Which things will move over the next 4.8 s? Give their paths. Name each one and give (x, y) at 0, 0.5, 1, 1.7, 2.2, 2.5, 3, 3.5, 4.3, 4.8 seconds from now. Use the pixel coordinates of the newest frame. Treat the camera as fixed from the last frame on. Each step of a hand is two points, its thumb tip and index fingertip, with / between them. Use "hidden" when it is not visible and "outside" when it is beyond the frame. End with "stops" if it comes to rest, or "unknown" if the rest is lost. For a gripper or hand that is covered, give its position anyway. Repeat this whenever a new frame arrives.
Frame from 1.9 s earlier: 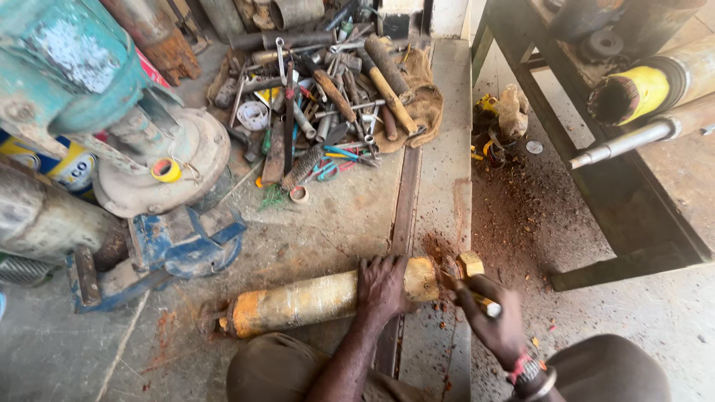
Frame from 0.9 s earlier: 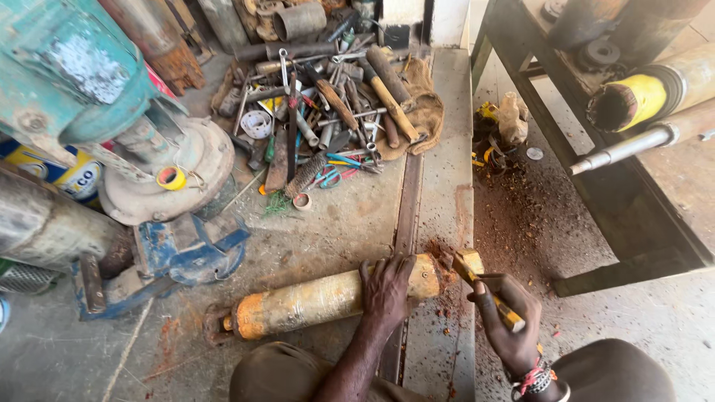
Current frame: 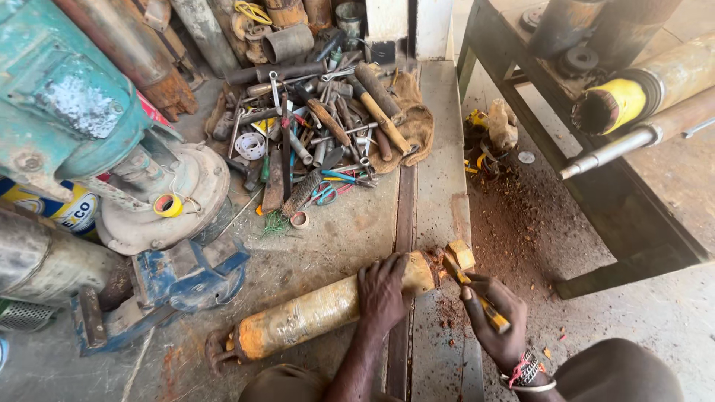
yellow metal chisel: (476, 295) (469, 295) (455, 286) (474, 296) (456, 292) (459, 291) (462, 290) (469, 282) (470, 288) (483, 292)
left hand: (424, 288)/(400, 249) (417, 310)/(399, 251) (422, 309)/(400, 253) (412, 310)/(399, 253) (416, 305)/(399, 251) (413, 303)/(400, 250) (415, 305)/(398, 251) (414, 307)/(398, 252) (416, 306)/(398, 251) (393, 295)/(393, 248)
right hand: (463, 286)/(461, 285) (461, 283)/(455, 284) (461, 283)/(458, 280) (462, 281)/(457, 280) (460, 289)/(457, 285) (460, 290)/(458, 284) (452, 284)/(448, 278) (459, 277)/(458, 269) (459, 278)/(455, 270) (483, 282)/(477, 279)

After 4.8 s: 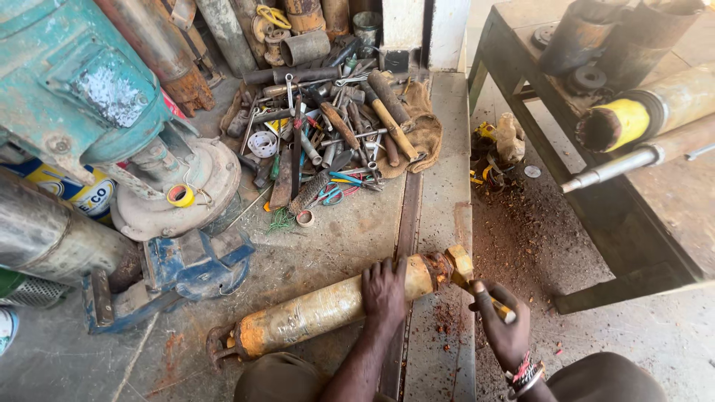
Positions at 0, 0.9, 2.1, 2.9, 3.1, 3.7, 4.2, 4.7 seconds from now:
rusty yellow metal cylinder: (342, 303) (343, 312) stops
yellow metal chisel: (485, 297) (486, 301) (473, 286) (469, 290) (487, 290) (481, 285) (482, 298) (465, 295)
left hand: (396, 298)/(397, 252) (411, 325)/(407, 268) (418, 326)/(405, 268) (412, 327)/(406, 270) (414, 327)/(405, 269) (420, 328)/(408, 272) (427, 323)/(407, 272) (416, 322)/(407, 272)
right hand: (485, 287)/(479, 284) (480, 293)/(473, 285) (486, 285)/(480, 281) (480, 284)/(474, 289) (487, 282)/(479, 285) (481, 280)/(475, 277) (480, 287)/(474, 283) (469, 294)/(468, 297)

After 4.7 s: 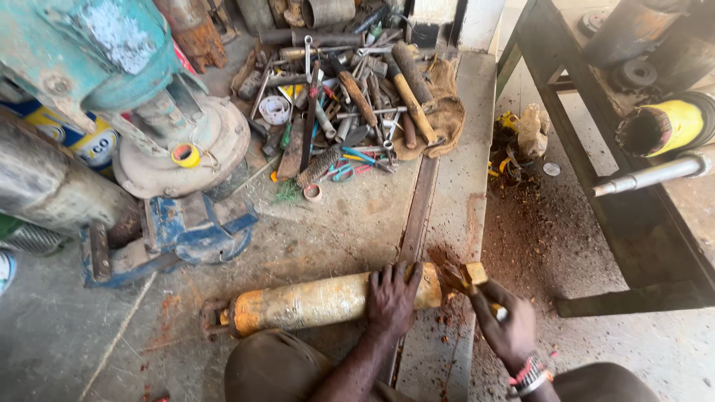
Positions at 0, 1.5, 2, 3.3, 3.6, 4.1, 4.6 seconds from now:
yellow metal chisel: (475, 295) (510, 299) (481, 289) (502, 304) (500, 305) (506, 297) (489, 302)
right hand: (479, 294)/(477, 297) (507, 282)/(497, 278) (490, 286)/(481, 282) (492, 288)/(484, 291) (489, 295)/(483, 292) (501, 285)/(492, 284) (486, 291)/(479, 293)

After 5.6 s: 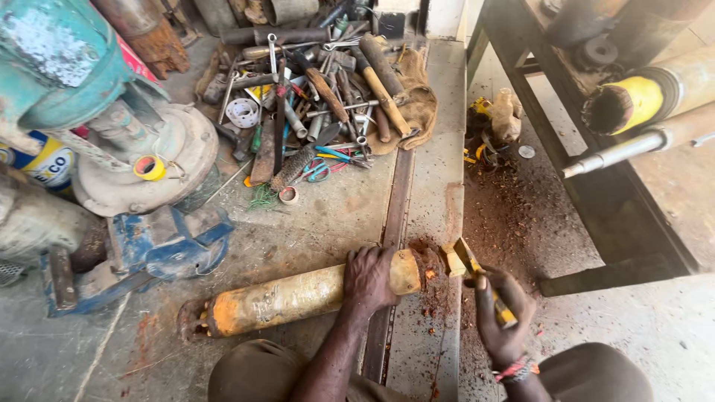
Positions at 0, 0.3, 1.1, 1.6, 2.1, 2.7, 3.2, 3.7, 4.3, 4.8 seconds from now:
yellow metal chisel: (485, 284) (484, 286) (467, 294) (453, 279) (460, 284) (458, 276) (466, 291) (457, 291) (460, 284) (470, 280)
left hand: (397, 303)/(389, 244) (397, 302)/(383, 240) (389, 286)/(388, 238) (391, 293)/(385, 242) (389, 298)/(385, 246) (391, 300)/(386, 244) (389, 301)/(384, 246) (390, 299)/(381, 244) (394, 301)/(382, 244) (400, 305)/(382, 251)
right hand: (479, 276)/(472, 277) (476, 278)/(472, 272) (456, 279)/(452, 276) (459, 276)/(456, 274) (456, 269)/(457, 274) (464, 277)/(463, 275) (460, 277)/(457, 277) (450, 280)/(449, 282) (452, 274)/(449, 265) (461, 270)/(455, 268)

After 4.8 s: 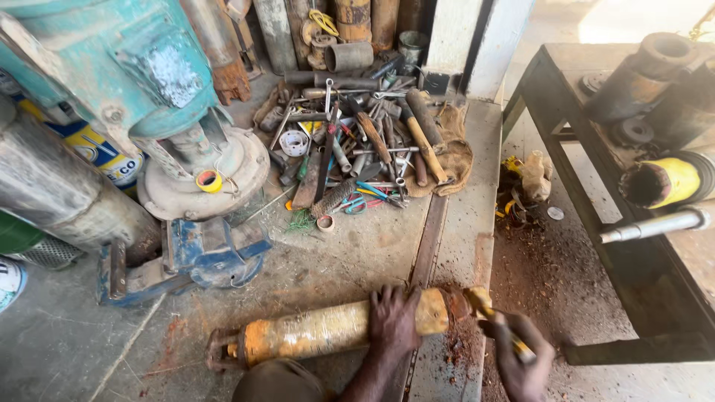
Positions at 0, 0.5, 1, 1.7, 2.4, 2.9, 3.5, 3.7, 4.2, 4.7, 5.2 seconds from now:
yellow metal chisel: (500, 326) (482, 323) (511, 338) (484, 324) (503, 328) (478, 324) (495, 328) (484, 325) (517, 327) (514, 325) (498, 323)
right hand: (492, 314)/(485, 312) (494, 317)/(487, 319) (501, 322)/(498, 318) (488, 315)/(485, 317) (495, 314)/(492, 312) (482, 322)/(480, 324) (487, 316)/(483, 320) (496, 316)/(489, 319) (511, 318)/(509, 314) (508, 312)/(500, 317) (501, 310)/(495, 315)

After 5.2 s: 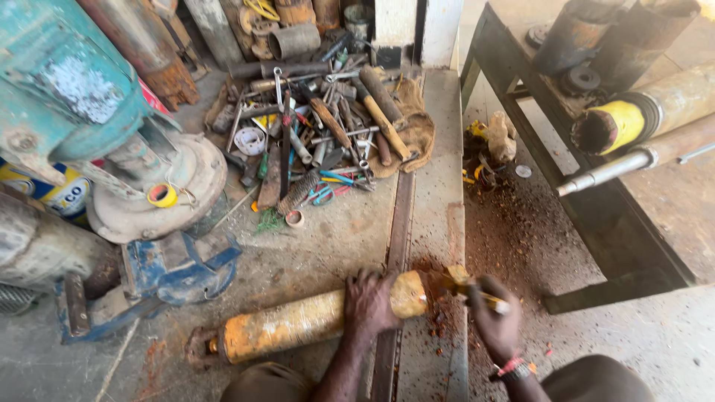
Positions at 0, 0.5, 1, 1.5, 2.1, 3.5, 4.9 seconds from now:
yellow metal chisel: (475, 295) (460, 301) (483, 300) (482, 299) (471, 323) (466, 321) (478, 308)
right hand: (475, 281)/(472, 288) (468, 294)/(467, 291) (474, 293)/(472, 290) (478, 291)/(473, 294) (461, 313)/(458, 310) (459, 310)/(461, 315) (469, 295)/(465, 301)

